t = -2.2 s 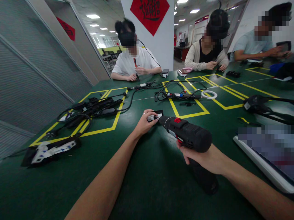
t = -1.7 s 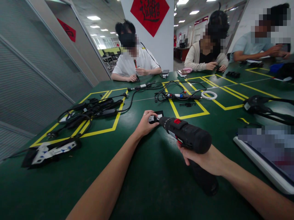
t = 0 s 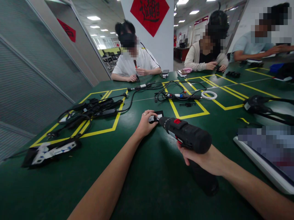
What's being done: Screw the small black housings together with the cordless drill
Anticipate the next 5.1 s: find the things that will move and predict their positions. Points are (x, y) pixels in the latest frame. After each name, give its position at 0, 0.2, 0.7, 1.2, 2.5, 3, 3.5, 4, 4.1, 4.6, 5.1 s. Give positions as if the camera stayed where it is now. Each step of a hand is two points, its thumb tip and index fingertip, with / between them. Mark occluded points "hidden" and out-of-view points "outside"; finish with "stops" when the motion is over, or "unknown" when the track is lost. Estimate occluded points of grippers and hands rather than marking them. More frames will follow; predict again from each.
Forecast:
black and red cordless drill: (191, 140) (190, 140) (190, 140) (190, 140) hidden (170, 164) (165, 170) (169, 172) stops
left hand: (157, 122)/(158, 116) (157, 122)/(158, 116) (157, 122)/(158, 116) (158, 122)/(158, 115) (157, 122)/(158, 116) (158, 122)/(158, 116) (158, 121)/(157, 115) (161, 125)/(162, 116) (163, 126)/(161, 113) (157, 121)/(157, 113) (160, 124)/(157, 113)

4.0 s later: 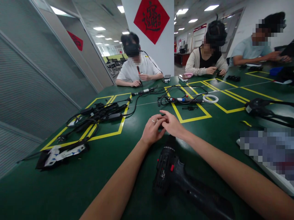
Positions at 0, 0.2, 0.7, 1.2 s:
left hand: (165, 128)/(166, 120) (167, 129)/(165, 117) (161, 125)/(161, 116) (164, 128)/(161, 117)
right hand: (164, 122)/(160, 111) (167, 120)/(160, 112) (169, 124)/(165, 116) (169, 123)/(166, 120)

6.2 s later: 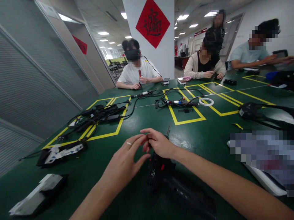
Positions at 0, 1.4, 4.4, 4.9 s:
small black housing with white label: (40, 194) hidden hidden (151, 127)
right hand: (149, 142)/(140, 132) (152, 138)/(146, 137) (152, 139)/(146, 137) (160, 129)/(155, 128)

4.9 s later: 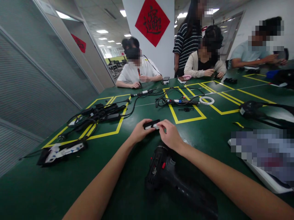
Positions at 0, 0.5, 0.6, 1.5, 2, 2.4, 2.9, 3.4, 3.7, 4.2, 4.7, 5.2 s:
black and red cordless drill: (166, 173) (166, 173) (166, 173) (166, 173) (166, 173) (166, 173) (166, 173) (160, 170) (163, 164) (189, 120) (191, 134) (188, 137)
small black housing with white label: (152, 125) (160, 124) (160, 125) (160, 124) (160, 124) (159, 124) (160, 124) (161, 122) (161, 122) (157, 120) stops
left hand: (155, 129)/(153, 121) (163, 127)/(160, 125) (163, 127)/(160, 125) (163, 126)/(162, 122) (163, 127)/(162, 122) (163, 127)/(162, 122) (162, 126)/(162, 121) (161, 124)/(161, 120) (161, 124)/(161, 119) (158, 122)/(160, 119) stops
right hand: (161, 127)/(156, 126) (163, 125)/(158, 124) (163, 125)/(159, 124) (163, 124)/(160, 124) (163, 124)/(159, 124) (162, 124)/(159, 123) (165, 121)/(162, 120) (165, 190)/(163, 152) (175, 179)/(169, 144) (175, 128)/(176, 131) (179, 144)/(178, 144) (177, 146)/(176, 148)

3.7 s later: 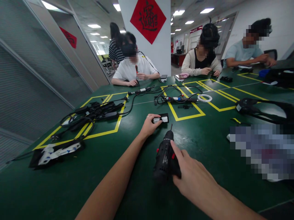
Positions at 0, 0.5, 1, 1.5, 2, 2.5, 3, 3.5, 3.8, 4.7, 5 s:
black and red cordless drill: (166, 160) (192, 115) (194, 130) (190, 133) (190, 137) stops
right hand: (178, 174)/(171, 140) (178, 123)/(179, 127) (182, 139)/(181, 140) (180, 141)/(179, 143) (181, 145)/(174, 134) (180, 146)/(179, 146) stops

